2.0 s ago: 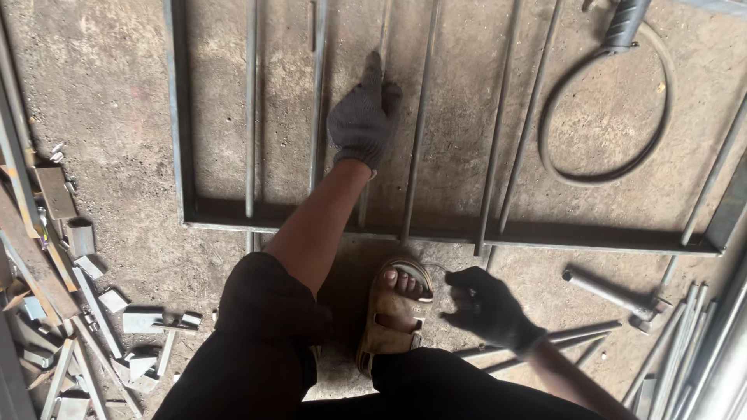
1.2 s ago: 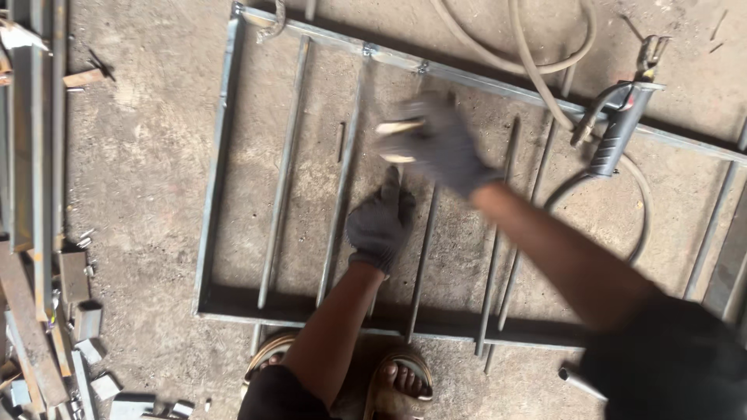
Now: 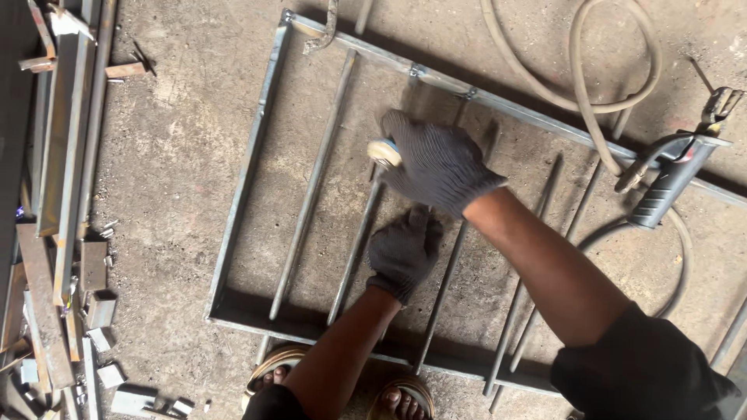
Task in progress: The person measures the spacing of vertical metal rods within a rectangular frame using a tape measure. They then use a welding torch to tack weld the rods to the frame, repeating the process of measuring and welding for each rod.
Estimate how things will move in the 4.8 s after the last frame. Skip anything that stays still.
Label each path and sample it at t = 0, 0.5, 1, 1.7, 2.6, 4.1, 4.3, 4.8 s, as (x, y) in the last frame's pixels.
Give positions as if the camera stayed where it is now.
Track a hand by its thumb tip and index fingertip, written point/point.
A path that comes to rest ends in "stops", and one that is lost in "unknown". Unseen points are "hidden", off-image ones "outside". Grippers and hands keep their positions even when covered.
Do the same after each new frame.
small cream tape measure: (385, 153) (401, 136) (396, 143) (556, 185) (523, 134) (524, 138) (516, 139) (525, 142)
left hand: (436, 222)/(422, 211) (433, 222)/(418, 188) (431, 221)/(421, 199) (435, 224)/(417, 190) stops
right hand: (379, 168)/(387, 140) (394, 155)/(402, 110) (373, 160)/(385, 126) (543, 204)/(539, 181) (526, 140)/(516, 125) (523, 158)/(519, 127) (519, 155)/(511, 127) (526, 158)/(517, 131)

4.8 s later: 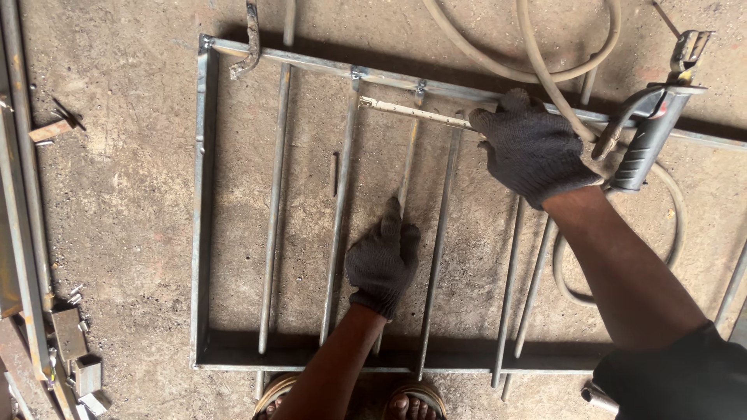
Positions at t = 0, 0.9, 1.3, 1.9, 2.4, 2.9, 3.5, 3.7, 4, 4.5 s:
small cream tape measure: (486, 128) (484, 125) (483, 124) (483, 125) (512, 162) (491, 260) stops
welding electrode holder with cable: (659, 123) (659, 123) (659, 123) (659, 123) (659, 123) (668, 118) (591, 160) (544, 196) (550, 194) (547, 189)
right hand: (488, 145)/(475, 118) (490, 145)/(479, 114) (489, 146)/(478, 112) (487, 146)/(478, 115) (498, 178)/(501, 142) (611, 129)/(719, 104) (547, 172)/(588, 131) (503, 211)/(528, 167) (505, 222)/(532, 168) (505, 222)/(525, 167)

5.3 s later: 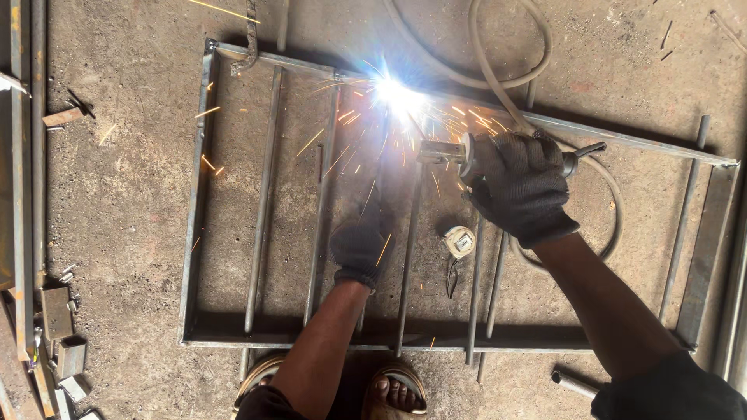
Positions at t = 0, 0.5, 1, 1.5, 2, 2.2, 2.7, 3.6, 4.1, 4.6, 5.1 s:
small cream tape measure: (459, 241) (459, 241) (459, 241) (459, 241) (459, 241) (459, 241) (459, 241) (476, 260) (577, 193) (558, 170) (538, 149)
welding electrode holder with cable: (496, 157) (500, 160) (503, 167) (533, 178) (694, 321) (681, 397) (619, 417) (601, 393) stops
thin gray metal rod: (412, 236) (412, 236) (412, 236) (412, 236) (412, 236) (412, 236) (412, 236) (412, 236) (412, 236) (412, 236) (421, 213)
left hand: (385, 208)/(374, 203) (388, 217)/(372, 199) (390, 211)/(369, 182) (386, 206)/(368, 179) (387, 197)/(374, 177) (390, 203)/(373, 175) (394, 208)/(372, 176) (478, 216)/(457, 220) (572, 187)/(554, 201) (523, 149)/(518, 157) (428, 196)/(418, 157)
right hand: (477, 182)/(476, 134) (464, 195)/(484, 137) (477, 205)/(488, 148) (496, 216)/(530, 160) (623, 320)/(689, 314) (673, 371)/(690, 370) (657, 386)/outside (463, 263)/(472, 243) (561, 215)/(574, 176) (546, 183)/(552, 148) (527, 165)/(522, 142)

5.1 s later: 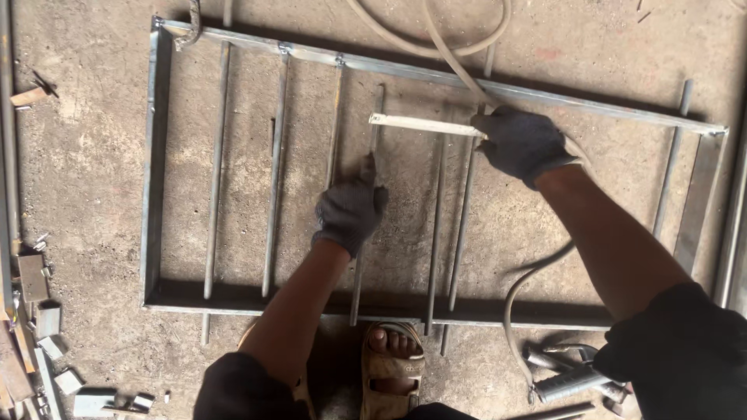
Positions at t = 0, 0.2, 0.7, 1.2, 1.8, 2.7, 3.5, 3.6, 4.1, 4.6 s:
small cream tape measure: (490, 132) (496, 143) (520, 154) (494, 139) (442, 104) (445, 100) (447, 102) (447, 103) (443, 105) (442, 107)
thin gray metal rod: (368, 204) (367, 210) (377, 195) (372, 197) (368, 187) stops
left hand: (378, 186)/(364, 146) (378, 186)/(365, 148) (385, 182)/(374, 145) (382, 177)/(375, 144) stops
right hand: (478, 149)/(474, 125) (481, 152)/(478, 131) (504, 168)/(508, 140) (480, 151)/(483, 132) (427, 110)/(433, 98) (436, 110)/(440, 92) (447, 109)/(446, 92) (445, 109)/(446, 91) (446, 108)/(447, 91) (444, 111)/(443, 96)

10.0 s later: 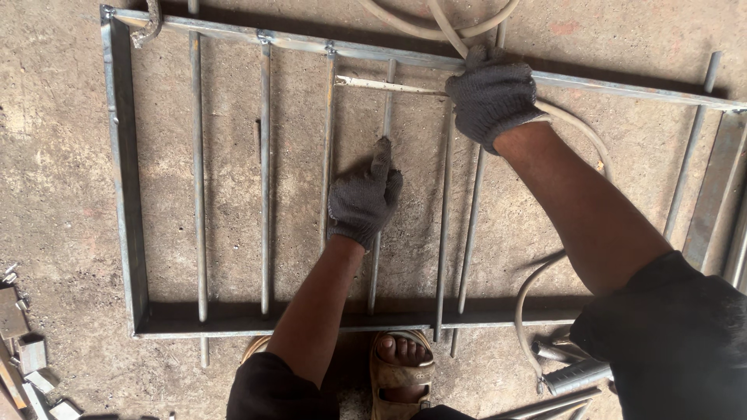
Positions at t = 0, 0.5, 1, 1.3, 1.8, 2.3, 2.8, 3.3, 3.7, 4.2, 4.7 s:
small cream tape measure: (458, 94) (457, 96) (457, 96) (458, 96) (459, 96) (472, 101) (515, 257) (521, 255) stops
welding electrode holder with cable: (586, 375) (586, 375) (586, 375) (586, 375) (586, 375) (586, 375) (586, 375) (605, 382) (602, 378) (666, 259) (479, 168)
right hand: (461, 99)/(469, 84) (462, 92)/(470, 79) (463, 95)/(468, 87) (464, 96)/(470, 90) (463, 93)/(471, 81) (468, 113)/(467, 76) (522, 244)/(531, 229) (621, 345)/(612, 348) (584, 344)/(585, 351) (611, 240)/(645, 213) (478, 179)/(484, 138)

